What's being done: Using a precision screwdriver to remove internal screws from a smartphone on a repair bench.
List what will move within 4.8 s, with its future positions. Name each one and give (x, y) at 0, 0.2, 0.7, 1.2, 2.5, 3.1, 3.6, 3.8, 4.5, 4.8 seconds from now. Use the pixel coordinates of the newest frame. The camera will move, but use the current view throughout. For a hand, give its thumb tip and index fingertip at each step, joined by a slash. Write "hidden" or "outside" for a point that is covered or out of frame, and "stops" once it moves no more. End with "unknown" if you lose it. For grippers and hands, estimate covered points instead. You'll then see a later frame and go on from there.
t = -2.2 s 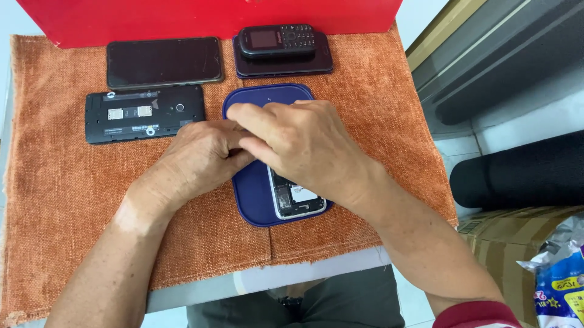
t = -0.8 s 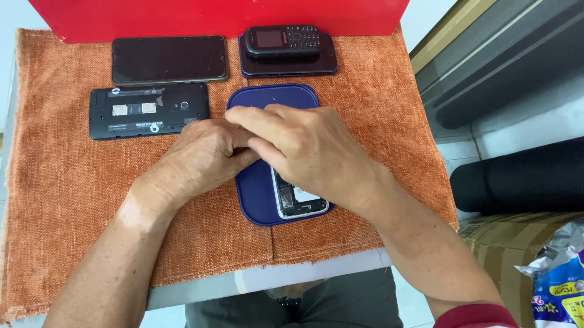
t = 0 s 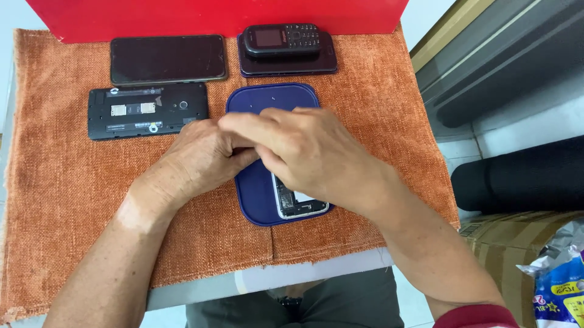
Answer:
left hand: (259, 149)/(251, 158) (254, 148)/(237, 157) (260, 149)/(254, 156) (258, 152)/(253, 154) (260, 152)/(271, 150) (261, 150)/(260, 154) (257, 151)/(260, 153) (258, 149)/(237, 160) (259, 151)/(245, 158) (258, 151)/(257, 157)
right hand: (262, 138)/(227, 128) (255, 134)/(228, 128) (249, 124)/(243, 121) (264, 144)/(229, 124) (276, 137)/(241, 120) (259, 133)/(242, 116) (256, 137)/(231, 109) (255, 138)/(230, 123) (254, 137)/(238, 116) (263, 140)/(228, 115)

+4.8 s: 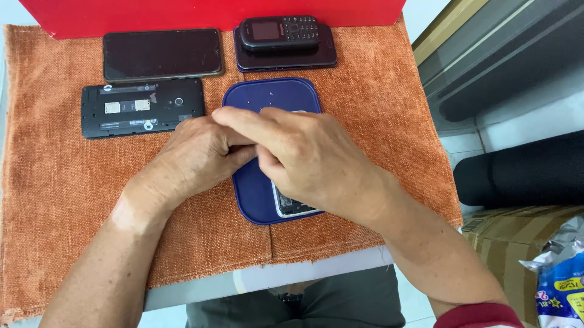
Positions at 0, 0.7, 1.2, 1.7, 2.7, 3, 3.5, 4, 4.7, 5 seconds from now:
left hand: (255, 148)/(254, 153) (249, 149)/(254, 156) (251, 149)/(241, 158) (247, 150)/(234, 155) (252, 147)/(253, 151) (251, 146)/(241, 157) (255, 147)/(251, 153) (254, 150)/(252, 157) (248, 155)/(266, 145) (248, 155)/(266, 145)
right hand: (258, 136)/(220, 111) (253, 142)/(225, 109) (262, 130)/(232, 119) (254, 135)/(224, 119) (245, 131)/(219, 107) (245, 125)/(230, 116) (255, 141)/(219, 113) (260, 129)/(229, 106) (268, 134)/(235, 98) (269, 130)/(238, 99)

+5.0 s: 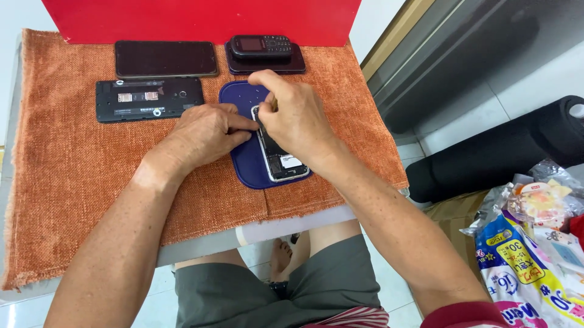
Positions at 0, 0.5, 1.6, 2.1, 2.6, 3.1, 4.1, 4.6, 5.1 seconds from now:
left hand: (246, 133)/(259, 126) (246, 134)/(261, 126) (246, 134)/(261, 126) (244, 134)/(260, 126) (246, 134)/(262, 126) (247, 134)/(262, 124) (250, 136)/(258, 132) (250, 133)/(254, 136) (250, 132)/(245, 139)
right hand: (266, 106)/(245, 81) (274, 111)/(251, 78) (267, 106)/(240, 83) (264, 102)/(242, 85) (262, 108)/(239, 84) (270, 103)/(247, 78) (266, 103)/(240, 87) (262, 105)/(258, 98) (268, 116)/(250, 98)

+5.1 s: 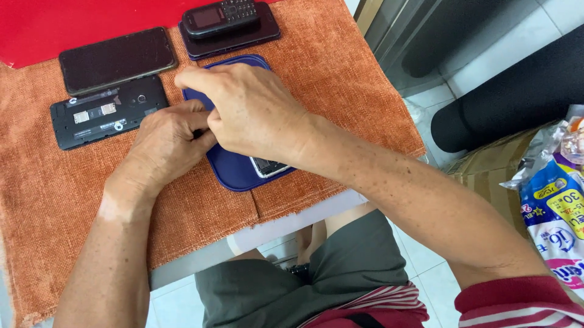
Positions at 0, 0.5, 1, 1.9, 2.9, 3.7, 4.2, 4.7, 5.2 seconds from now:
gold precision screwdriver: hidden hidden hidden hidden (265, 126) (250, 138) (285, 120) (305, 115) (300, 113)
left hand: (219, 129)/(216, 137) (221, 131)/(228, 130) (222, 131)/(228, 132) (223, 130)/(225, 133) (222, 129)/(231, 116) (227, 132)/(234, 118) (239, 131)/(244, 128) (233, 126)/(235, 130) (227, 127)/(226, 138)
right hand: (224, 111)/(195, 94) (229, 99)/(205, 93) (232, 97)/(194, 73) (236, 101)/(195, 71) (268, 120)/(255, 102) (254, 161)/(253, 155) (302, 137)/(296, 120) (309, 125)/(311, 95) (308, 120)/(306, 94)

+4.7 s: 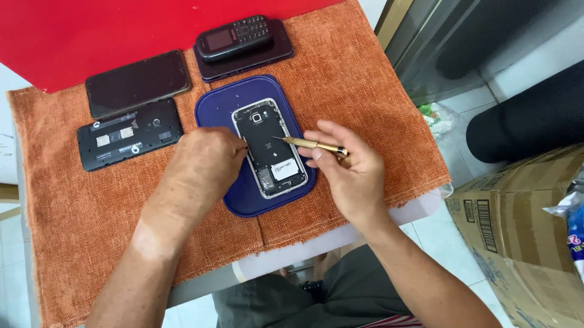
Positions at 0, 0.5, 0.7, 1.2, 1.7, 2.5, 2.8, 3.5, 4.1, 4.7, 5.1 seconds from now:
gold precision screwdriver: (312, 145) (307, 142) (307, 142) (308, 143) (287, 136) (249, 122) (249, 122) (247, 127) (237, 125) (236, 128) (275, 197)
left hand: (243, 150)/(245, 152) (238, 149)/(237, 160) (240, 147)/(239, 161) (241, 149)/(240, 158) (230, 145)/(246, 133) (226, 134)/(244, 134) (226, 136)/(243, 134) (221, 137)/(250, 138) (218, 148)/(249, 146) (217, 145)/(251, 144) (217, 146)/(248, 140)
right hand: (316, 155)/(319, 124) (315, 149)/(315, 122) (316, 149)/(315, 122) (318, 149)/(320, 118) (252, 107)/(232, 88) (235, 119)/(223, 85) (235, 119)/(223, 86) (218, 121)/(201, 111) (216, 122)/(187, 102) (218, 119)/(186, 101) (268, 161)/(237, 145)

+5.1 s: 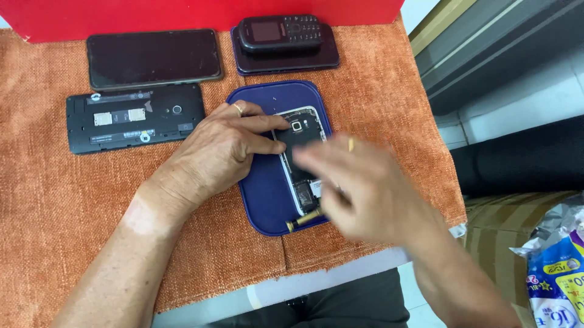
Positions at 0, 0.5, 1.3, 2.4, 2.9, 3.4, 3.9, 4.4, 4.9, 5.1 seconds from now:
gold precision screwdriver: (308, 217) (308, 217) (339, 154) (335, 157) (337, 155) (342, 143) (366, 144) (355, 165) (325, 171) (326, 171)
left hand: (248, 146)/(286, 147) (249, 140)/(285, 147) (251, 138)/(286, 148) (251, 138)/(287, 148) (251, 139)/(287, 148) (297, 161)/(296, 126) (266, 107)/(263, 108) (275, 125)/(272, 123) (282, 163)/(277, 137) (282, 163)/(277, 138)
right hand: (323, 180)/(296, 157) (357, 214)/(349, 222) (327, 155)/(325, 150) (323, 158)/(320, 152) (327, 155)/(322, 150) (336, 143)/(328, 134) (359, 139)/(352, 129) (337, 172)/(337, 162) (302, 177)/(306, 174) (303, 176)/(305, 174)

